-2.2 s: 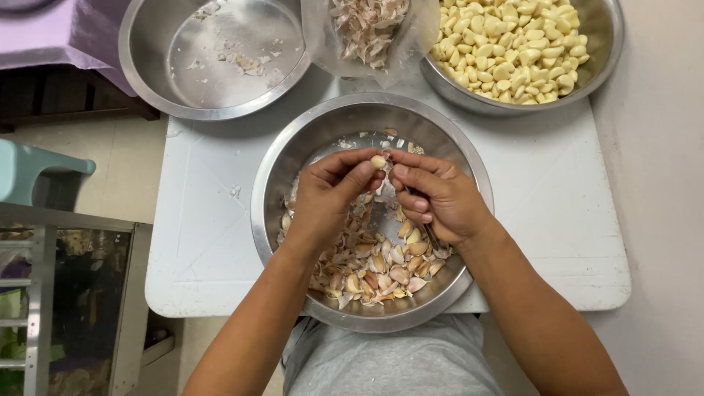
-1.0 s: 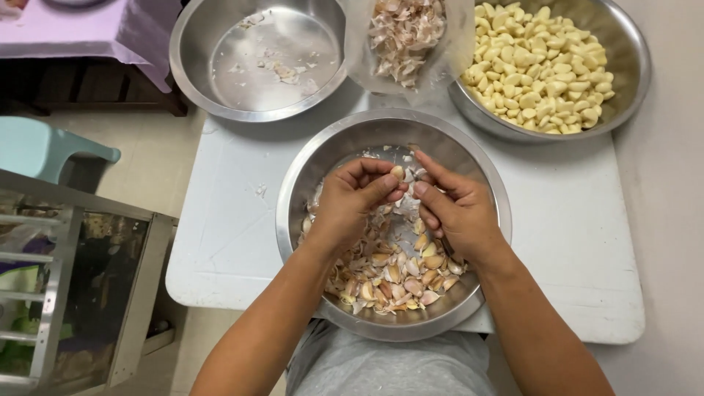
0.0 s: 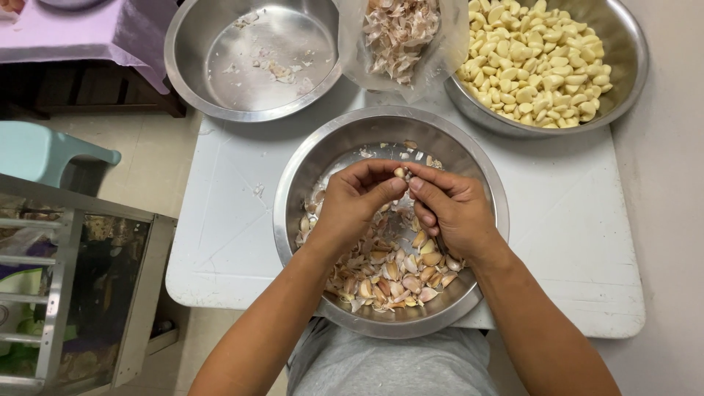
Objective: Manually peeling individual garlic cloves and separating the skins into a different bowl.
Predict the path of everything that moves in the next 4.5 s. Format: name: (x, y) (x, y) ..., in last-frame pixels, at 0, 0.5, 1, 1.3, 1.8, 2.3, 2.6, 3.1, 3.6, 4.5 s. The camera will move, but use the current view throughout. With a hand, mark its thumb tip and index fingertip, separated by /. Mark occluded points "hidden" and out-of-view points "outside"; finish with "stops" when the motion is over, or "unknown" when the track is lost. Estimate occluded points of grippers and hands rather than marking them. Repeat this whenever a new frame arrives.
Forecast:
plump garlic clove: (400, 173) (388, 166) (394, 168) (398, 172) (399, 173) (400, 172) (399, 174) (401, 173) (401, 173) (394, 176)
small metal knife: (433, 229) (431, 222) (407, 176) (408, 174) (410, 171) (406, 179) (418, 198) (439, 232) (440, 232) (445, 230)
left hand: (405, 181)/(401, 165) (385, 165)/(388, 148) (391, 176)/(391, 152) (398, 181)/(399, 164) (397, 178)/(401, 155) (396, 176)/(398, 165) (395, 174)/(400, 168) (399, 179)/(399, 166) (401, 181)/(392, 155) (399, 186)/(391, 163)
right hand: (415, 183)/(409, 162) (420, 179)/(419, 154) (407, 188)/(403, 158) (407, 186)/(403, 156) (424, 181)/(418, 159) (409, 190)/(405, 161) (410, 185)/(405, 159) (415, 183)/(410, 161) (424, 176)/(417, 156) (434, 171)/(429, 150)

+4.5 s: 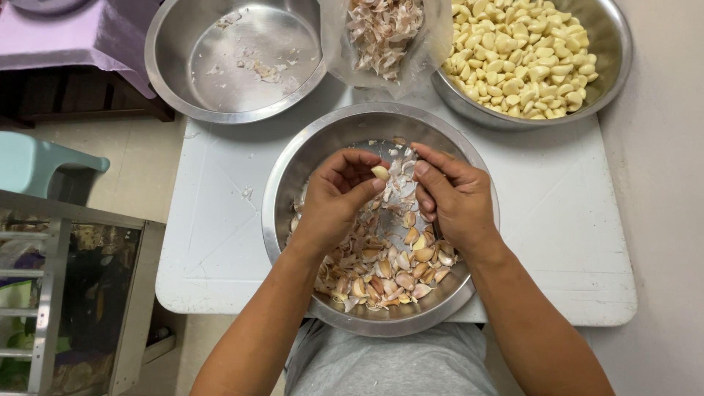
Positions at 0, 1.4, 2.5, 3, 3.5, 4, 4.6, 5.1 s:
small metal knife: (435, 225) hidden (386, 177) (392, 178) (425, 229) (393, 177) hidden hidden
left hand: (387, 183)/(378, 159) (384, 175)/(377, 167) (373, 168)/(372, 164) (382, 177)/(379, 167) (376, 173)/(378, 163) (382, 178)/(377, 163) (385, 176)/(382, 158) (480, 84)/(480, 66)
right hand: (421, 167)/(416, 145) (398, 179)/(391, 156) (391, 184)/(386, 158) (393, 183)/(388, 156) (407, 179)/(401, 159) (394, 183)/(388, 156) (395, 179)/(389, 158) (398, 187)/(388, 174)

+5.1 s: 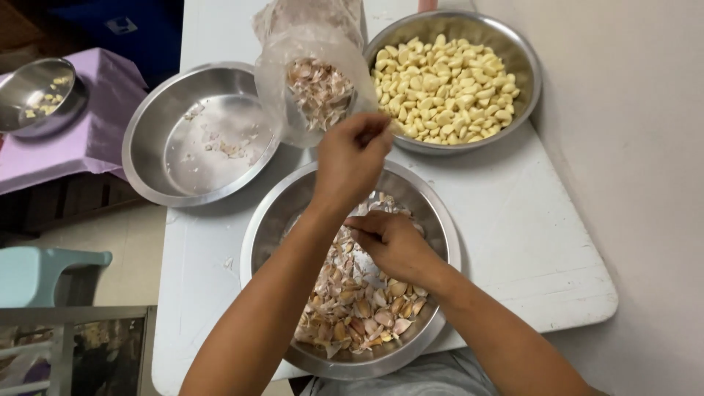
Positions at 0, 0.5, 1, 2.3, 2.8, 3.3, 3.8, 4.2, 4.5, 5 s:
small metal knife: hidden hidden hidden (368, 265) (363, 263) (372, 264) (371, 264) (381, 247) (374, 256) (368, 258)
left hand: (393, 133)/(391, 118) (346, 200)/(351, 180) (382, 270)/(391, 269) (322, 220)/(318, 204) (315, 219)/(313, 207) (318, 217)/(320, 214) (320, 216)/(318, 200) (319, 220)/(316, 201) (319, 218)/(311, 201) (323, 221)/(313, 207)
right hand: (354, 231)/(345, 220) (387, 212)/(376, 195) (387, 204)/(384, 190) (334, 221)/(322, 201) (330, 224)/(319, 203) (339, 215)/(331, 200) (343, 214)/(336, 195) (359, 195)/(352, 176) (341, 214)/(334, 198) (335, 222)/(326, 204)

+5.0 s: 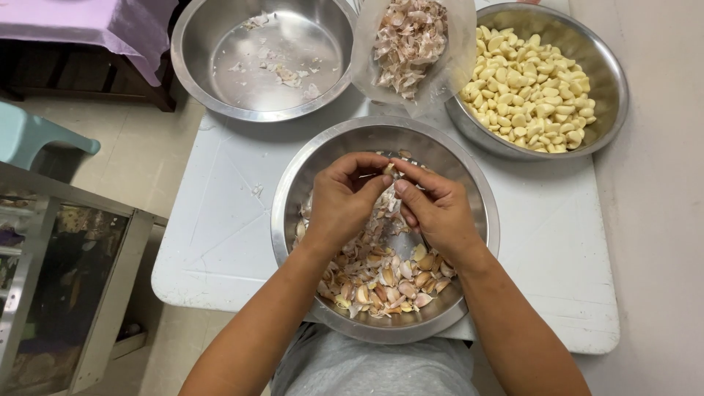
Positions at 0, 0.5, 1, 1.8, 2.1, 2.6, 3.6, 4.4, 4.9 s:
small metal knife: (420, 230) (427, 235) (424, 236) (398, 178) (434, 227) (423, 232) (432, 227) (397, 179) (393, 172)
left hand: (392, 178)/(387, 161) (392, 177)/(383, 159) (385, 170)/(379, 156) (390, 172)/(387, 156) (381, 178)/(382, 157) (376, 165)/(370, 161) (379, 175)/(377, 159) (385, 173)/(380, 163) (379, 169)/(373, 157)
right hand: (399, 184)/(394, 163) (416, 170)/(407, 150) (403, 184)/(398, 158) (402, 182)/(397, 161) (432, 164)/(429, 144) (400, 184)/(399, 155) (426, 166)/(419, 147) (399, 180)/(394, 159) (398, 181)/(394, 160)

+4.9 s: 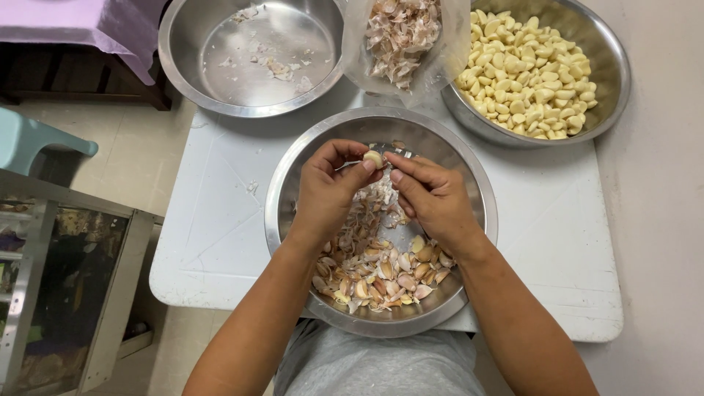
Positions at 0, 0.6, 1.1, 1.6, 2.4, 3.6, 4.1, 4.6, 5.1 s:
slender garlic clove: (373, 158) (378, 159) (382, 161) (388, 161) (367, 155) (376, 162) stops
small metal knife: (387, 165) (388, 163) (390, 167) (423, 227) (393, 161) stops
right hand: (392, 174)/(388, 152) (392, 178)/(388, 154) (388, 177)/(385, 149) (409, 161)/(403, 141) (394, 175)/(393, 149) (395, 171)/(396, 142) (387, 179)/(385, 150) (404, 166)/(399, 144) (391, 176)/(388, 146)

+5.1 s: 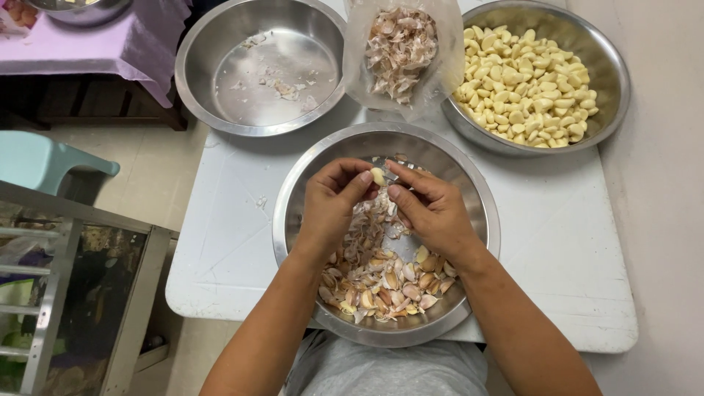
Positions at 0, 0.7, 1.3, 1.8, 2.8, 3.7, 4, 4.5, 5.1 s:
slender garlic clove: (377, 176) (379, 181) (379, 182) (379, 179) (364, 167) (407, 169) hidden hidden hidden
left hand: (370, 174)/(372, 167) (376, 178)/(376, 166) (376, 179)/(377, 167) (380, 180)/(376, 164) (364, 167)/(360, 157) (411, 175)/(404, 160) (505, 106)/(498, 78) (399, 196)/(409, 196) (408, 232)/(415, 229)
right hand: (391, 189)/(387, 160) (395, 183)/(390, 162) (406, 177)/(401, 158) (387, 189)/(383, 164) (393, 192)/(385, 173) (398, 223)/(390, 221) (409, 216)/(398, 219) (439, 190)/(431, 171) (452, 177)/(448, 158)

